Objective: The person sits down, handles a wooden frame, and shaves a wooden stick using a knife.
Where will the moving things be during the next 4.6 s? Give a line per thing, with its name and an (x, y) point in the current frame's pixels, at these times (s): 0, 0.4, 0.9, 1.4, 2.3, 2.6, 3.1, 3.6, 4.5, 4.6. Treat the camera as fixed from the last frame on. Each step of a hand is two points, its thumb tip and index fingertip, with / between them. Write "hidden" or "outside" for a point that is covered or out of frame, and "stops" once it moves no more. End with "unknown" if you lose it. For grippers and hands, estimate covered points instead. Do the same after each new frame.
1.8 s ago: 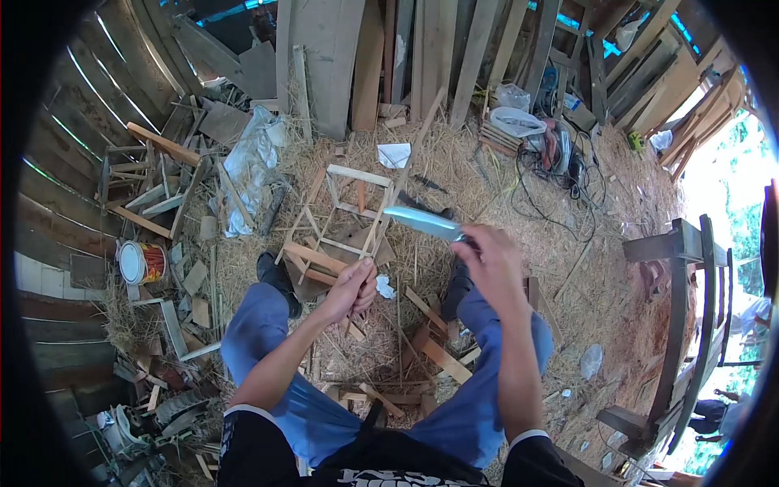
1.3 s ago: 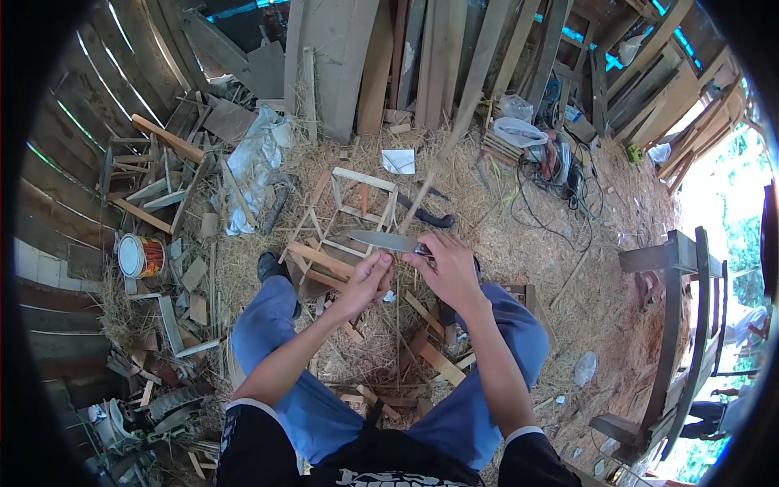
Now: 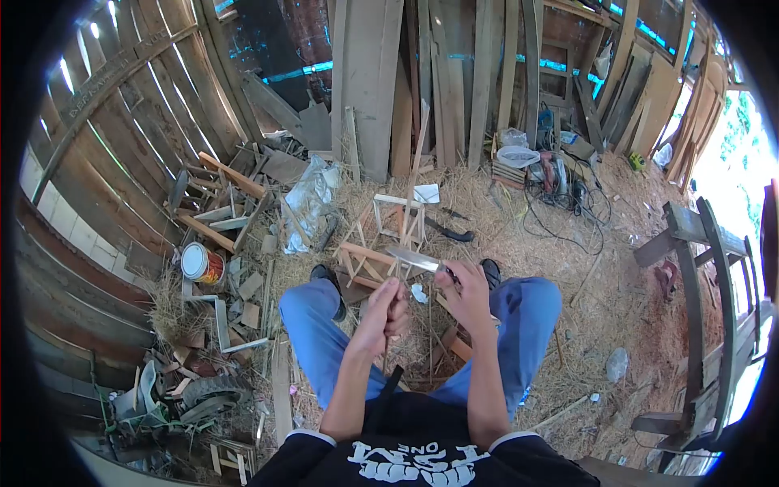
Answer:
knife with steel blade and dark handle: (427, 263) (407, 307) (424, 325) (416, 333) (434, 356) (446, 355) (473, 331) (426, 347) (521, 314) (521, 307)
long thin wooden stick: (405, 231) (407, 286) (428, 301) (432, 300) (451, 326) (466, 330) (454, 319) (428, 337) (436, 364) (436, 361)
left hand: (393, 280)/(399, 299) (390, 328)/(395, 346) (406, 348)/(405, 367) (402, 350)/(407, 367) (423, 378)/(439, 366) (429, 382)/(445, 368) (415, 378)/(433, 372) (410, 376)/(429, 379) (409, 393)/(421, 400) (412, 390)/(423, 396)
right hand: (438, 276)/(445, 266) (421, 325)/(428, 307) (443, 339)/(450, 320) (437, 347)/(441, 325) (452, 364)/(465, 346) (460, 363)/(476, 345) (480, 347)/(497, 330) (442, 357)/(455, 338) (529, 326)/(540, 315) (522, 327)/(533, 315)

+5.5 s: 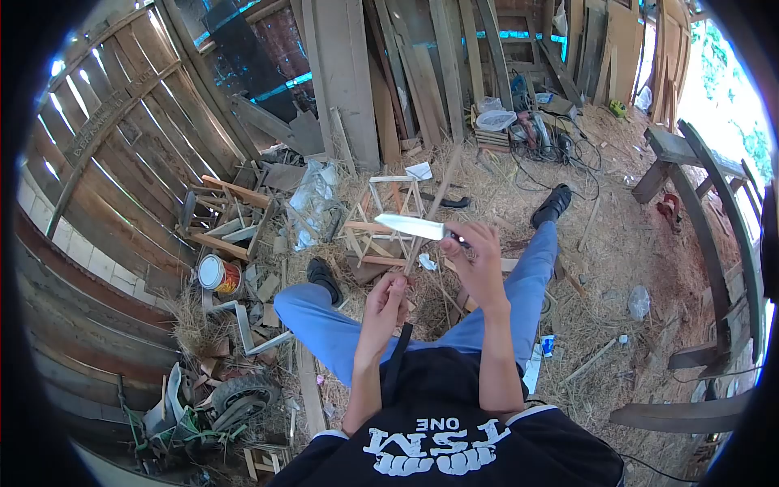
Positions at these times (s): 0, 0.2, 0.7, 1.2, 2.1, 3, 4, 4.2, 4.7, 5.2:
knife with steel blade and dark handle: (426, 229) (444, 221) (440, 230) (467, 207) (439, 202) (413, 243) (412, 256) (418, 258) (459, 234) (424, 259)
long thin wooden stick: (417, 246) (412, 257) (413, 260) (408, 263) (392, 208) (423, 225) (427, 225) (433, 227) (423, 223) (441, 225)
left hand: (400, 278)/(411, 289) (397, 283)/(408, 288) (388, 290)/(400, 303) (390, 284)/(397, 297) (391, 217)/(403, 205) (412, 244)/(425, 253) (415, 252)/(422, 254) (418, 252)/(425, 259) (412, 250)/(420, 263) (426, 252)/(436, 255)
right hand: (440, 243)/(448, 226) (457, 237)/(466, 222) (453, 243)/(464, 224) (476, 224)/(488, 213) (451, 229)/(454, 219) (432, 252)/(440, 236) (431, 265)/(439, 242) (437, 265)/(446, 241) (470, 247)/(481, 231) (435, 269)/(449, 244)

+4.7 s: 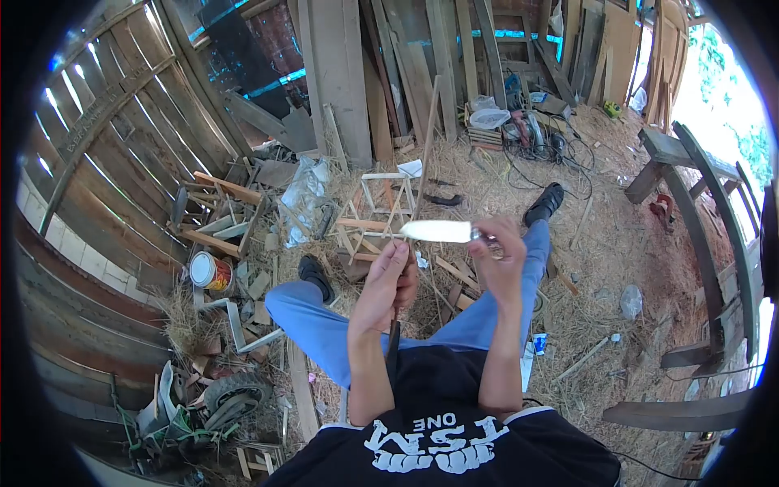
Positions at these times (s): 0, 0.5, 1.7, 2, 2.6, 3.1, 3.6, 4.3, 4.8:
knife with steel blade and dark handle: (452, 231) (417, 256) (405, 244) (420, 252) (500, 197) (459, 202) (435, 233) (400, 239) (415, 236)
long thin wooden stick: (415, 219) (434, 222) (409, 220) (432, 223) (414, 241) (384, 220) (431, 237) (398, 204) (417, 219)
left hand: (404, 247)/(412, 260) (419, 249)/(429, 252) (399, 249)/(413, 256) (416, 258)/(427, 264) (394, 258)/(408, 271) (379, 244)/(392, 238) (416, 261)/(423, 265) (392, 246)/(400, 242) (403, 249)/(413, 247)
right hand: (463, 244)/(474, 228) (428, 266)/(441, 241) (418, 255)/(428, 238) (427, 263)/(441, 239) (506, 214)/(514, 214) (467, 222)/(473, 217) (426, 240)/(433, 235) (417, 254)/(421, 234) (432, 249)/(442, 228)

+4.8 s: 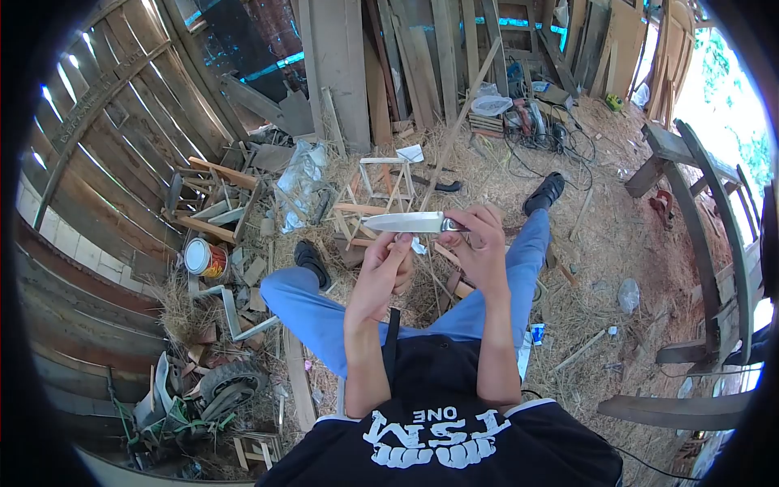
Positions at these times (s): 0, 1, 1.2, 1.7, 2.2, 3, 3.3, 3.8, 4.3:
knife with steel blade and dark handle: (420, 223) (440, 205) (504, 182) (473, 207) (434, 239) (413, 241) (415, 243) (453, 226) (432, 222)
long thin wooden stick: (424, 205) (428, 226) (434, 235) (383, 231) (394, 242) (399, 235) (410, 247) (416, 246) (414, 191)
left hand: (408, 236)/(418, 234) (412, 252)/(430, 241) (412, 264)/(431, 255) (379, 232)/(388, 224) (379, 229)/(386, 228) (391, 232)/(410, 227) (391, 231)/(408, 224) (407, 236)/(422, 228) (426, 243)/(440, 241)
right hand: (438, 236)/(448, 214) (451, 225)/(461, 208) (510, 206)/(518, 200) (496, 207)/(491, 207) (434, 251)/(429, 236) (423, 259)/(416, 238) (424, 264)/(419, 246) (446, 238)/(448, 217) (436, 223)/(427, 221)

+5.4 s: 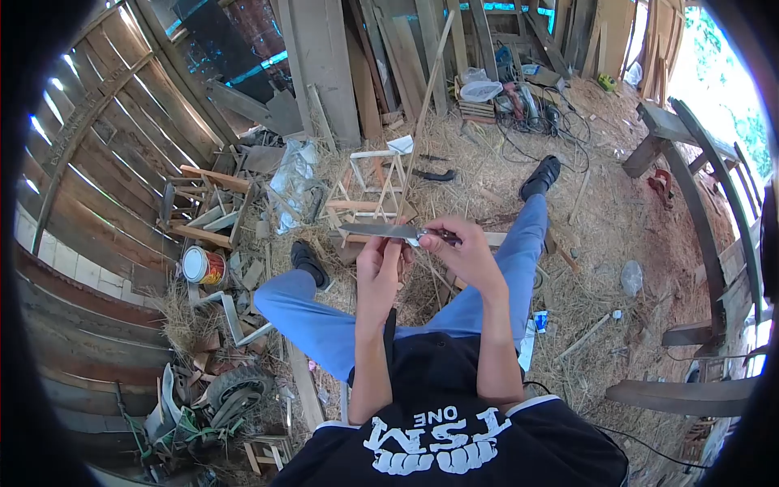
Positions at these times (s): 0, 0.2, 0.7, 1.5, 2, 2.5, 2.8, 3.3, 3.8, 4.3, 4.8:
knife with steel blade and dark handle: (399, 231) (406, 230) (453, 198) (424, 209) (457, 185) (416, 202) (387, 217) (400, 214) (446, 201) (426, 202) (395, 212)
long thin wooden stick: (410, 170) (416, 170) (434, 174) (423, 165) (422, 164) (434, 156) (438, 167) (430, 162) (443, 172) (425, 158) (425, 159)
left hand: (398, 236)/(405, 219) (405, 235)/(412, 217) (416, 235)/(424, 218) (400, 243)/(408, 224) (397, 244)/(404, 231) (404, 245)/(409, 232) (403, 236)/(409, 231) (396, 233)/(397, 230) (405, 240)/(406, 241) (395, 243)/(397, 230) (394, 233)/(399, 225)
right hand: (420, 242)/(426, 232) (426, 242)/(434, 223) (470, 216)/(475, 208) (441, 229)/(451, 210) (471, 208)/(485, 199) (438, 223)/(450, 208) (416, 234)/(431, 214) (426, 229)/(438, 211) (459, 219)/(474, 207) (442, 221)/(456, 207) (418, 229)/(429, 209)

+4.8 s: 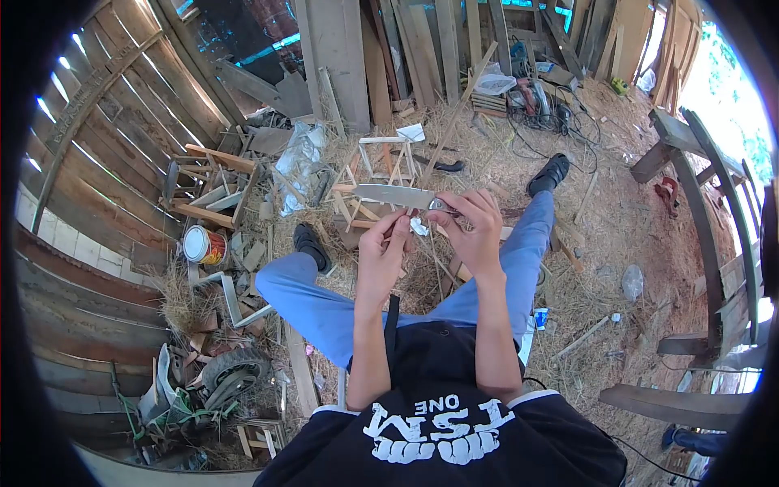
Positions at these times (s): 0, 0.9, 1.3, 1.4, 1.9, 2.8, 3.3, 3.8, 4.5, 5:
knife with steel blade and dark handle: (409, 197) (482, 168) (492, 168) (438, 184) (405, 220) (495, 180) (402, 219) (421, 223) (450, 210) (422, 213)
long thin wooden stick: (442, 146) (345, 150) (365, 115) (381, 125) (436, 131) (411, 137) (438, 135) (462, 146) (468, 152) (458, 154)
left hand: (406, 219)/(411, 211) (376, 229)/(382, 222) (353, 219)/(361, 210) (375, 221)/(384, 211) (394, 227)/(403, 220) (375, 225)/(382, 208) (398, 230)/(408, 225) (409, 237)/(417, 232) (415, 232)/(420, 223) (416, 232)/(421, 226)
right hand: (432, 216)/(443, 197) (500, 191)/(511, 185) (508, 195)/(517, 186) (452, 207)/(460, 197) (417, 237)/(433, 213) (497, 201)/(511, 193) (412, 236)/(427, 213) (431, 237)/(447, 214) (457, 223)/(478, 205) (432, 228)/(449, 208)

